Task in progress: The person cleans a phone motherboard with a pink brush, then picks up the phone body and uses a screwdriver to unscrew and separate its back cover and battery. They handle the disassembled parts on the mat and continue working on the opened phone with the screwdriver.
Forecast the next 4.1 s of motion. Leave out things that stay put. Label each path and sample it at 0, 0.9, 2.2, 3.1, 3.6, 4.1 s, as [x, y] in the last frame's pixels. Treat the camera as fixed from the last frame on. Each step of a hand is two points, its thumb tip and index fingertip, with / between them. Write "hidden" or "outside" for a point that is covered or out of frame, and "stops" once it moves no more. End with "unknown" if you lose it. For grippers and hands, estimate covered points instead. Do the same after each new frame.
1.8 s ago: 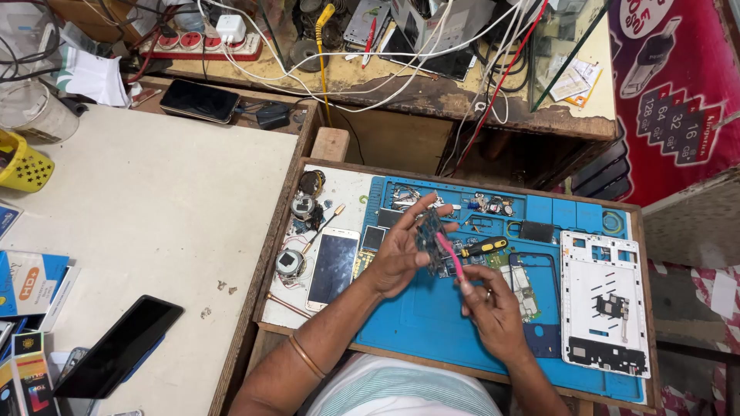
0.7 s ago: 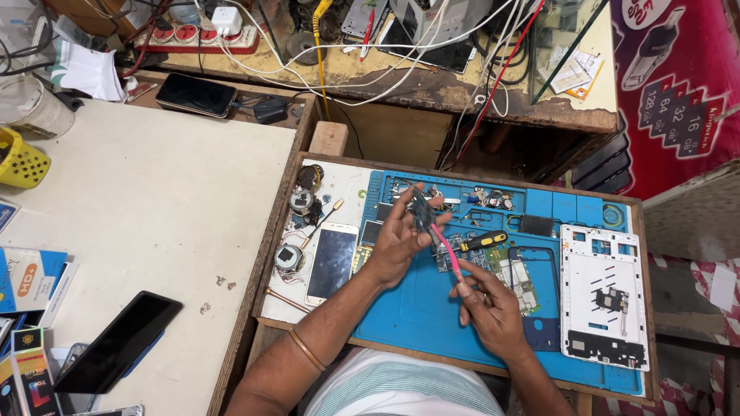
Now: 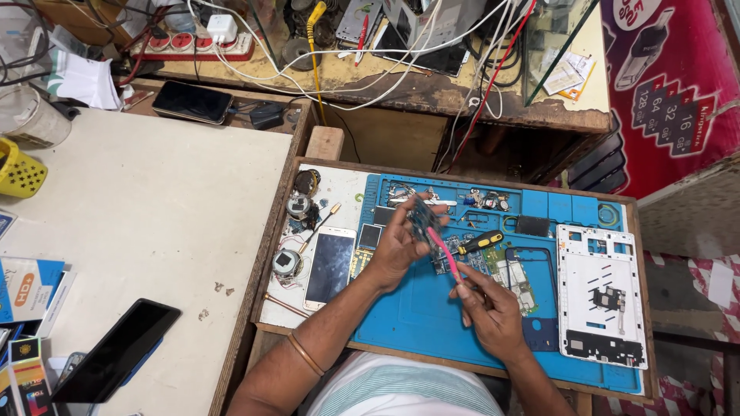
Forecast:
blue-green motherboard: [422, 221] [435, 242] [432, 226] [443, 247] [420, 227] [430, 231]
pink toothbrush: [450, 258] [463, 246] [452, 255] [455, 254] [459, 249] [476, 240]
left hand: [422, 249]/[424, 194] [413, 249]/[450, 210] [434, 254]/[433, 198] [445, 270]/[442, 206] [393, 238]/[438, 200] [394, 223]/[449, 213]
right hand: [463, 292]/[460, 264] [469, 280]/[469, 252] [466, 289]/[461, 261] [468, 289]/[462, 262] [469, 284]/[467, 258] [479, 277]/[483, 250]

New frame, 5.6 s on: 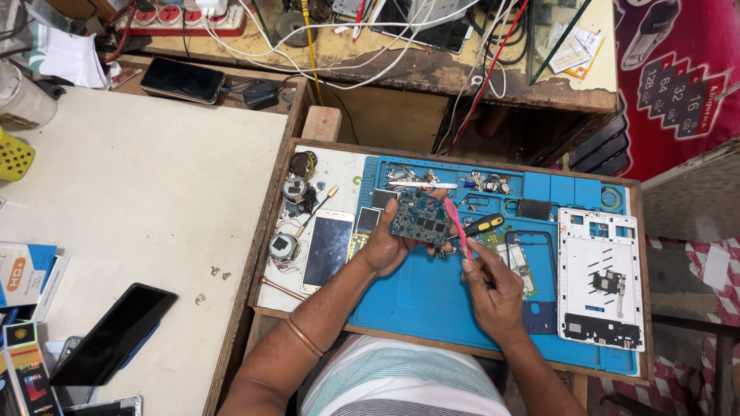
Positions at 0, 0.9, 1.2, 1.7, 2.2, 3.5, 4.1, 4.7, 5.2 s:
blue-green motherboard: [421, 217] [421, 199] [425, 205] [427, 223] [420, 210] [424, 193] [421, 199] [441, 235] [448, 238]
pink toothbrush: [461, 232] [451, 244] [455, 233] [464, 231] [461, 231] [447, 244] [451, 233] [470, 223] [486, 215]
left hand: [387, 199]/[445, 192] [435, 236]/[416, 163] [429, 239]/[421, 165] [412, 254]/[439, 182] [391, 208]/[442, 196] [420, 219]/[425, 175] [404, 215]/[422, 172] [422, 237]/[458, 205] [420, 211]/[466, 219]
right hand: [465, 267]/[470, 241] [463, 277]/[459, 250] [465, 269]/[464, 241] [469, 265]/[472, 239] [467, 267]/[470, 240] [460, 279]/[457, 251] [462, 268]/[460, 241] [472, 261]/[475, 234] [483, 255]/[476, 246]

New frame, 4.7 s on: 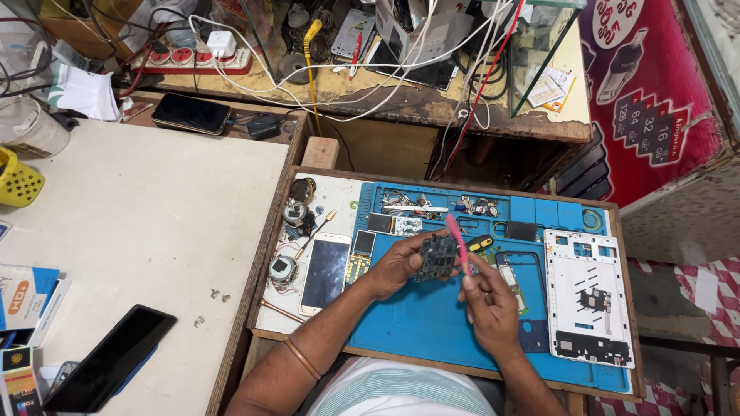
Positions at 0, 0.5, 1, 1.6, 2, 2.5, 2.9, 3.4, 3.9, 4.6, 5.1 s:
blue-green motherboard: [435, 258] [442, 261] [443, 269] [458, 266] [458, 264] [448, 256] [463, 248] [466, 255] [477, 266] [465, 270] [469, 267]
pink toothbrush: [462, 246] [478, 239] [434, 233] [442, 229] [451, 224] [451, 218] [487, 240] [487, 238] [502, 247] [485, 245] [481, 241]
left hand: [416, 259]/[450, 229] [414, 234]/[459, 242] [425, 236]/[427, 238] [449, 294]/[446, 231] [446, 310]/[443, 228] [445, 295]/[424, 225] [444, 294]/[433, 230] [430, 254]/[433, 240] [442, 280]/[441, 270] [434, 291]/[436, 265] [436, 279]/[439, 251]
right hand: [466, 283]/[469, 257] [477, 277]/[469, 269] [449, 300]/[445, 291] [465, 292]/[453, 286] [469, 279]/[457, 273] [463, 277]/[458, 283] [485, 264]/[475, 266] [488, 268]/[478, 262] [510, 264]/[492, 268] [492, 270]/[479, 275] [491, 271]/[478, 272]

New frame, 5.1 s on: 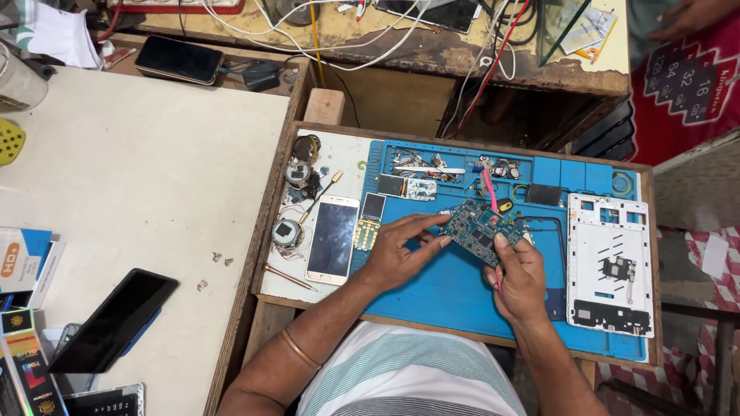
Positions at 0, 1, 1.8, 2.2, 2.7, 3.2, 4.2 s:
blue-green motherboard: [480, 232] [469, 231] [471, 235] [462, 245] [424, 202] stops
pink toothbrush: [494, 206] [478, 203] [490, 208] [474, 213] [467, 220] [443, 226] [441, 227]
left hand: [446, 245]/[450, 216] [429, 232]/[433, 219] [444, 260]/[435, 241] [448, 278]/[445, 215] [427, 233]/[400, 186] [430, 237]/[407, 194] [428, 235]/[407, 187]
right hand: [502, 237]/[488, 238] [485, 239]/[472, 240] [497, 236]/[482, 237] [483, 243]/[468, 246] [473, 251]/[475, 226] [455, 258]/[457, 233] [454, 256]/[455, 232]

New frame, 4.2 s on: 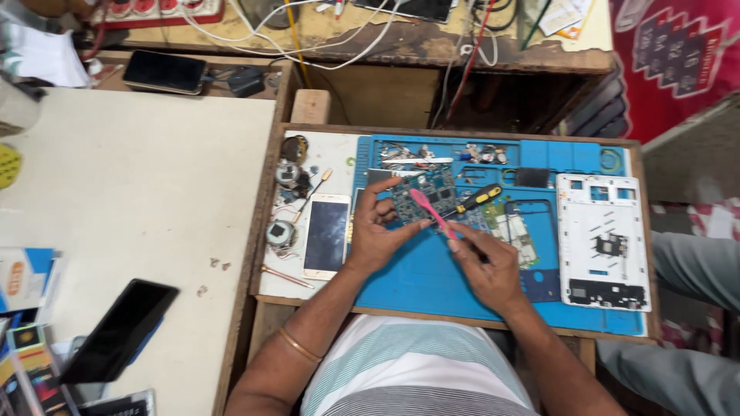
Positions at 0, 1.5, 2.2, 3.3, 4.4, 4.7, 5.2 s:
blue-green motherboard: [424, 195] [385, 215] [425, 193] [385, 174] [418, 194] [416, 192] [423, 199]
pink toothbrush: [437, 217] [428, 233] [433, 229] [461, 202] [428, 268] stops
black and yellow screwdriver: [471, 202] [471, 202] [471, 202] [471, 202] [497, 207] [481, 230] [498, 233]
left hand: [425, 226]/[400, 180] [342, 183]/[411, 175] [425, 232]/[405, 169] [372, 194]/[356, 154] [417, 223]/[396, 168] [416, 217]/[393, 168] [425, 227]/[402, 173]
right hand: [451, 245]/[452, 222] [454, 260]/[450, 238] [457, 258]/[454, 235] [473, 241]/[479, 212] [514, 213]/[522, 200] [497, 228]/[489, 219] [504, 246]/[493, 225]

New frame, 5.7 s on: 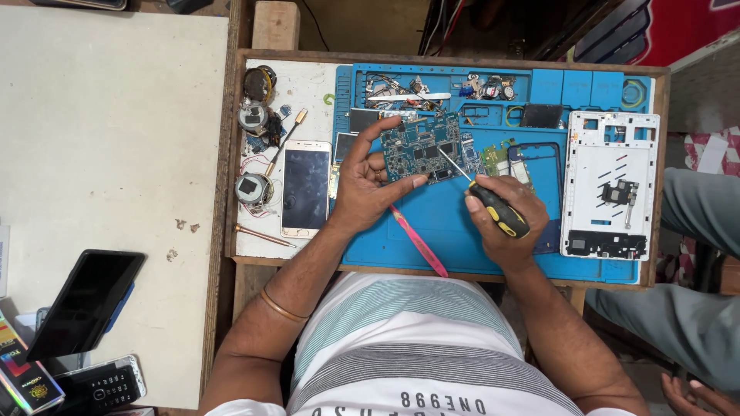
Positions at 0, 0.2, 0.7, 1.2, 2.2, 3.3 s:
blue-green motherboard: [422, 149] [418, 148] [410, 144] [409, 144] [407, 144] [413, 150]
black and yellow screwdriver: [486, 196] [483, 195] [472, 200] [470, 199] [491, 186] [479, 193]
left hand: [420, 180]/[398, 119] [418, 179]/[395, 117] [413, 176]/[384, 119] [412, 176]/[384, 122] [407, 174]/[381, 121] [410, 181]/[390, 126]
right hand: [471, 198]/[480, 176] [469, 197]/[477, 176] [457, 200]/[467, 182] [454, 198]/[464, 180] [482, 188]/[482, 170] [463, 192]/[472, 174]

